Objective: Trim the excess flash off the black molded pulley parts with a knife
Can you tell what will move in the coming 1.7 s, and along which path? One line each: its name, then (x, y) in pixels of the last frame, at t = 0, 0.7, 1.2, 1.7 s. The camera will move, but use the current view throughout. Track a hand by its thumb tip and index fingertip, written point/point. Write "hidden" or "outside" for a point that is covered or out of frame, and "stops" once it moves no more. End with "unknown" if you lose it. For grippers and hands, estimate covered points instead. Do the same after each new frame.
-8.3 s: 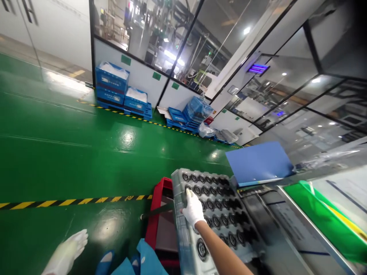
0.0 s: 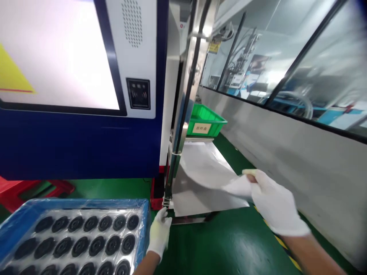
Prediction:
left hand: (171, 217)/(165, 207) outside/(108, 246) unknown

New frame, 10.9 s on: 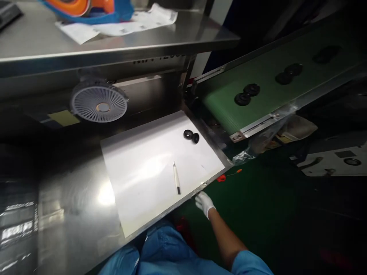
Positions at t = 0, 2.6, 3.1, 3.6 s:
slim trimming knife: (177, 179) (187, 162) (182, 185) (176, 209)
black molded pulley: (243, 99) (189, 166) (180, 185) (169, 208)
right hand: (190, 200)/(190, 200) (182, 180)/(183, 179) unknown

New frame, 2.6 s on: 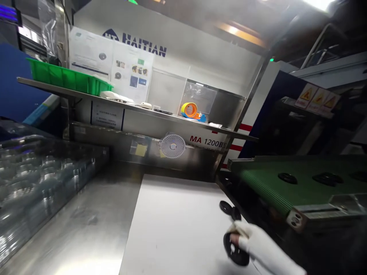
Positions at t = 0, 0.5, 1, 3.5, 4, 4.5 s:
slim trimming knife: (234, 226) (230, 260) outside hidden hidden (197, 219)
black molded pulley: (236, 249) outside outside hidden hidden outside

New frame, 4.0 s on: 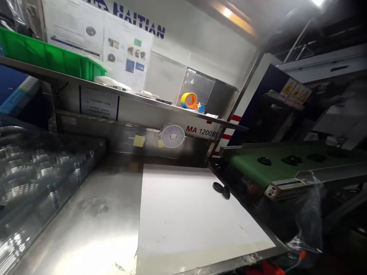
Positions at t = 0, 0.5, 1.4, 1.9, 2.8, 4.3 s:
slim trimming knife: hidden (203, 200) (177, 225) (193, 226) (186, 211) (229, 226)
black molded pulley: hidden outside (166, 231) (150, 228) hidden (182, 227)

